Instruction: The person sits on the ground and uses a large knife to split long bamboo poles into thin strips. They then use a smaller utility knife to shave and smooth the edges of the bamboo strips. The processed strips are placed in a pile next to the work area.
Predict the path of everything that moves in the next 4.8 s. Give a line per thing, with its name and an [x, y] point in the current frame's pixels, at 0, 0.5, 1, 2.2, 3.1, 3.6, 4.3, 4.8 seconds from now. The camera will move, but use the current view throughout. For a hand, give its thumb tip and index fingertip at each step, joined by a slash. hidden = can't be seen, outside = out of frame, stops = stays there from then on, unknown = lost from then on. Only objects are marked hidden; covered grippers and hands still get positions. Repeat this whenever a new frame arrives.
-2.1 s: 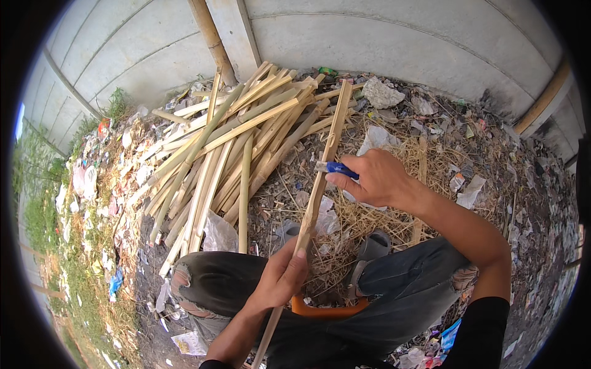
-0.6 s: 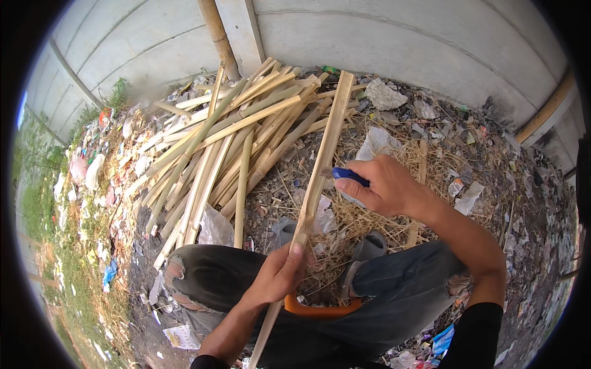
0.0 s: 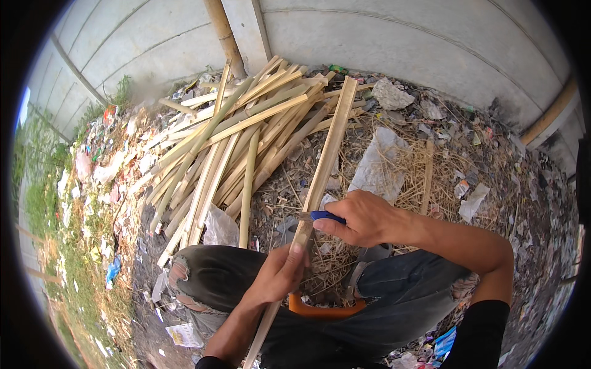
long flat bamboo strip: [306, 221] [299, 228] [304, 219] [307, 232] [313, 231] [299, 226] [311, 233] [313, 232]
blue utility knife: [325, 217] [320, 209] [333, 196] [346, 163] [356, 147] [322, 193] [360, 152] [396, 119]
left hand: [298, 243]/[306, 263] [299, 245]/[304, 265] [295, 246]/[301, 271] [302, 253]/[303, 274] [303, 255]/[309, 265] [292, 248]/[302, 244] [300, 256]/[311, 254] [299, 256]/[312, 258]
right hand: [318, 226]/[339, 225] [321, 199]/[342, 198] [323, 204]/[346, 209] [338, 165]/[360, 171] [337, 155]/[355, 171] [315, 206]/[336, 200] [348, 158]/[361, 166] [391, 115]/[399, 135]

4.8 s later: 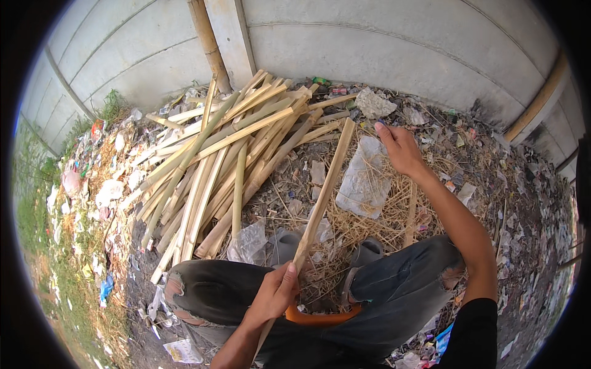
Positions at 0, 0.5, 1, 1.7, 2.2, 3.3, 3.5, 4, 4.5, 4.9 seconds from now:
long flat bamboo strip: [307, 240] [290, 237] [297, 240] [317, 248] [294, 239] [303, 239] [291, 238] [291, 236] [307, 240] [314, 243]
blue utility knife: [381, 127] [315, 213] [332, 176] [390, 115] [315, 230] [347, 177] [314, 230] [318, 213] [365, 141] [388, 119]
left hand: [294, 264]/[307, 265] [286, 256]/[294, 248] [292, 262]/[294, 250] [302, 274]/[306, 262] [292, 260]/[290, 243] [295, 264]/[290, 250] [288, 259]/[279, 244] [289, 260]/[279, 245] [302, 266]/[292, 251] [303, 275]/[294, 259]
right hand: [376, 124]/[385, 142] [310, 220]/[333, 210] [324, 187]/[345, 190] [377, 116]/[384, 135] [309, 234]/[331, 224] [340, 183]/[358, 190] [309, 232]/[332, 226] [312, 218]/[335, 212] [353, 146]/[365, 160] [380, 119]/[388, 138]

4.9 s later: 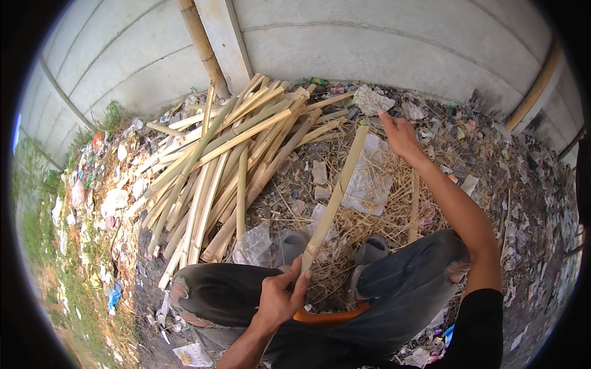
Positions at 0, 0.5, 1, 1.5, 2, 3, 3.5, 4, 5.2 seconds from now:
long flat bamboo strip: [316, 242] [303, 236] [293, 232] [296, 233] [290, 230] [300, 235] [305, 238] [297, 236] [287, 233]
blue utility knife: [384, 115] [339, 169] [315, 217] [323, 225] [317, 221] [327, 211] [308, 230] [339, 174] [306, 244]
left hand: [306, 274]/[297, 259] [300, 262]/[292, 246] [291, 256]/[288, 240] [292, 254]/[291, 239] [287, 252]/[295, 242] [288, 254]/[303, 263] [297, 256]/[304, 269] [289, 255]/[300, 263] [296, 250]/[284, 226]
right hand: [376, 116]/[385, 135] [321, 181]/[335, 187] [300, 239]/[313, 228] [319, 244]/[328, 238] [308, 238]/[318, 225] [315, 227]/[315, 214] [314, 230]/[308, 225] [317, 191]/[330, 187] [302, 254]/[316, 257]

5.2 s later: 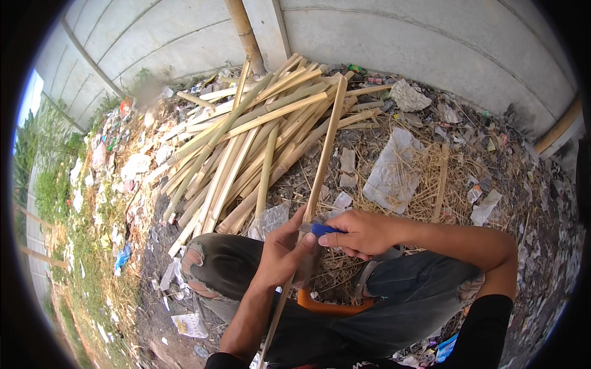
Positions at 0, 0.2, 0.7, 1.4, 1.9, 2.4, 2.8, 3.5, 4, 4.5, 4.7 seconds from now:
long flat bamboo strip: [308, 217] [307, 216] [301, 216] [304, 218] [300, 223] [310, 220] [307, 216] [328, 233] [310, 224] stops
blue utility knife: [326, 231] [327, 234] [318, 224] [327, 227] [320, 222] [400, 141] [335, 220] [400, 106] [343, 199] [321, 232] [328, 201]
left hand: [315, 236]/[307, 209] [312, 235]/[307, 212] [308, 230]/[312, 224] [303, 234]/[297, 208] [299, 228]/[294, 208] [305, 240]/[306, 216] [303, 230]/[301, 205] [320, 249]/[331, 228] [298, 238]/[316, 217] [294, 236]/[313, 216] [294, 234]/[312, 215]
right hand: [321, 241]/[335, 246] [320, 241]/[332, 251] [316, 233]/[324, 239] [320, 236]/[337, 236] [314, 232]/[336, 223] [388, 140]/[403, 157] [330, 227]/[347, 221] [396, 109]/[407, 132] [333, 211]/[353, 211] [317, 231]/[339, 225] [317, 219]/[339, 219]

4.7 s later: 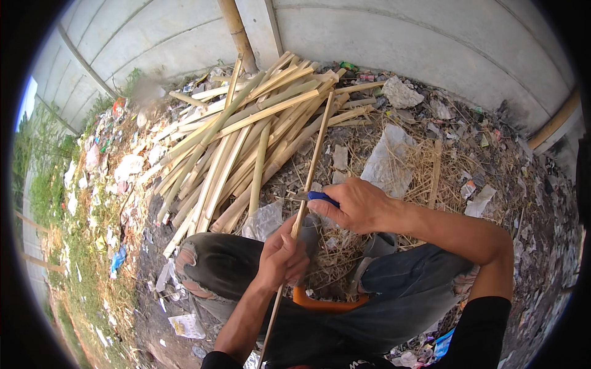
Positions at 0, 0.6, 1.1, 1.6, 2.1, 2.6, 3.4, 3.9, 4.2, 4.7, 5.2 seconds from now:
long flat bamboo strip: [298, 221] [303, 228] [309, 230] [311, 228] [306, 223] [312, 219] [326, 229] [316, 224] [316, 228] [322, 228] [317, 226]
blue utility knife: [320, 197] [345, 153] [395, 113] [341, 157] [325, 215] [328, 208] [413, 114] [363, 160] [379, 123] [410, 113] [370, 148]
left hand: [287, 231]/[305, 212] [285, 232]/[311, 218] [290, 243]/[322, 230] [297, 237]/[319, 221] [304, 237]/[310, 218] [310, 239]/[314, 219] [317, 254]/[322, 232] [311, 248]/[313, 226] [307, 252]/[309, 231] [317, 257]/[313, 233] [312, 255]/[305, 231]
right hand: [310, 216]/[331, 215] [326, 169]/[349, 181] [382, 113]/[387, 136] [327, 162]/[338, 173] [319, 223]/[341, 219] [324, 208]/[344, 210] [408, 111]/[409, 133] [355, 167]/[371, 173] [363, 133]/[376, 148] [400, 111]/[408, 130] [359, 155]/[376, 165]

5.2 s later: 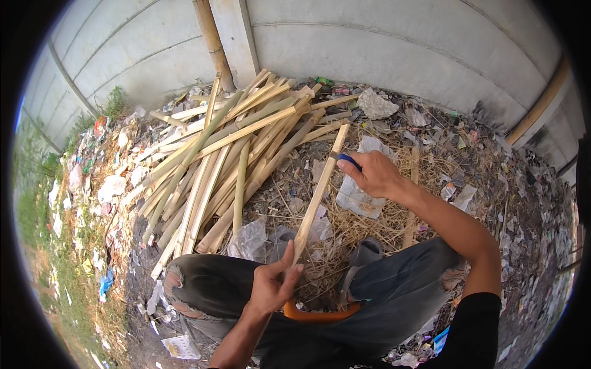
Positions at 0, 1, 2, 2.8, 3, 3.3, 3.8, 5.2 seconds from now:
blue utility knife: [348, 161] [342, 185] [340, 187] [360, 153] [351, 153] [392, 129] [341, 159] [365, 147]
right hand: [338, 168]/[355, 177] [337, 183]/[355, 187] [337, 180]/[352, 184] [351, 160]/[363, 168] [349, 152]/[360, 164] [386, 128]/[389, 146] [336, 171]/[350, 172] [361, 148]/[365, 151]

